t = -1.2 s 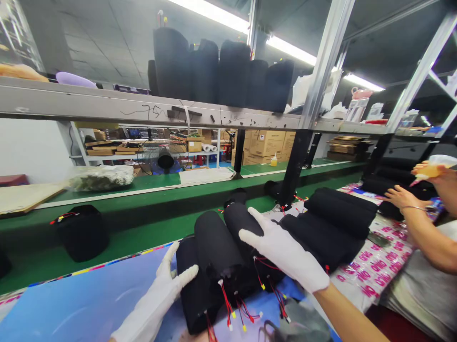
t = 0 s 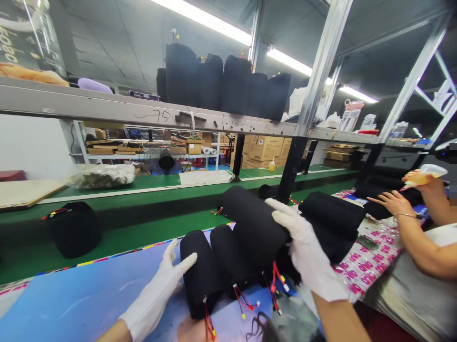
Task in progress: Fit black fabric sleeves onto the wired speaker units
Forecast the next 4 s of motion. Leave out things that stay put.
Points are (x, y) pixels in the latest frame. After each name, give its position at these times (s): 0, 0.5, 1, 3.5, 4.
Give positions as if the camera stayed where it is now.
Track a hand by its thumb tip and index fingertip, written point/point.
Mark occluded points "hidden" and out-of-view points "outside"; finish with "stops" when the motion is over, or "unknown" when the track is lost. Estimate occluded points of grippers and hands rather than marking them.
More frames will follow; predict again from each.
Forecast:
black fabric-sleeved speaker unit: (201, 273) (197, 273) hidden outside (145, 341)
black fabric-sleeved speaker unit: (255, 224) (273, 234) (236, 252) stops
black fabric-sleeved speaker unit: (275, 231) (296, 225) (263, 237) (258, 235) (258, 235)
right hand: (271, 211)/(265, 200) (303, 217)/(299, 209) (261, 225)/(261, 212) (175, 283)/(138, 290) (156, 317)/(150, 289)

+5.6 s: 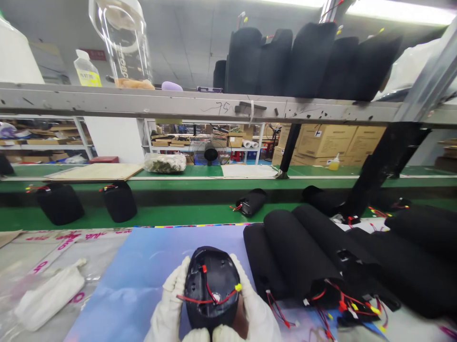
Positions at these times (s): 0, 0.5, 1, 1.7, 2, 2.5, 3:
black fabric-sleeved speaker unit: (211, 288) (212, 288) (212, 288) (213, 297) (208, 296) (225, 304) (226, 295)

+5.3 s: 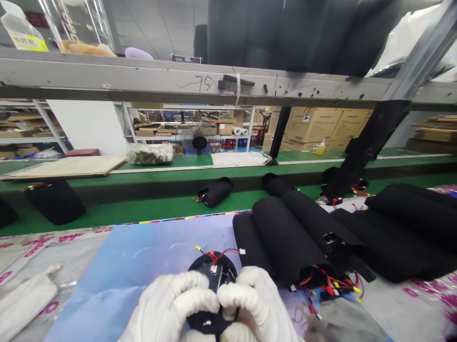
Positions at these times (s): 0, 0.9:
black fabric-sleeved speaker unit: (213, 290) (200, 295)
left hand: (204, 320)/(202, 281) (186, 305)/(184, 326)
right hand: (225, 318)/(219, 305) (247, 279)/(220, 257)

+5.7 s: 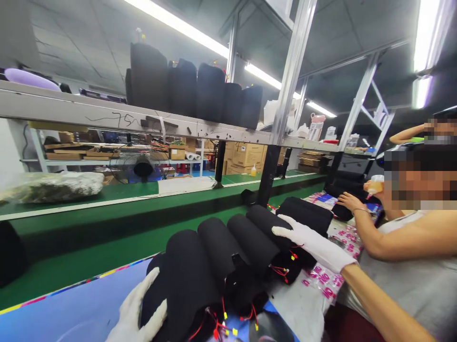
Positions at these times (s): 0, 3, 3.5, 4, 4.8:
black fabric-sleeved speaker unit: (154, 290) outside outside outside outside
right hand: (272, 224)/(275, 213) outside outside outside outside

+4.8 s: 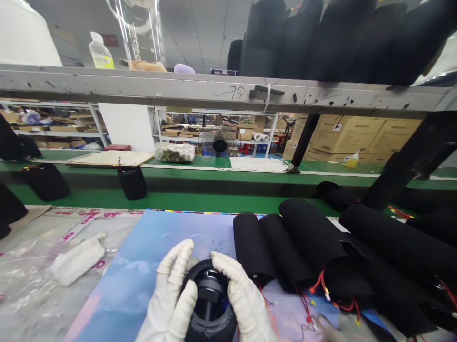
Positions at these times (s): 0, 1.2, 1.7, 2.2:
black fabric-sleeved speaker unit: (208, 302) (206, 282) (208, 282) (211, 283)
left hand: (184, 273)/(188, 248) (195, 314)/(177, 261) unknown
right hand: (230, 284)/(215, 262) (214, 313)/(226, 250) unknown

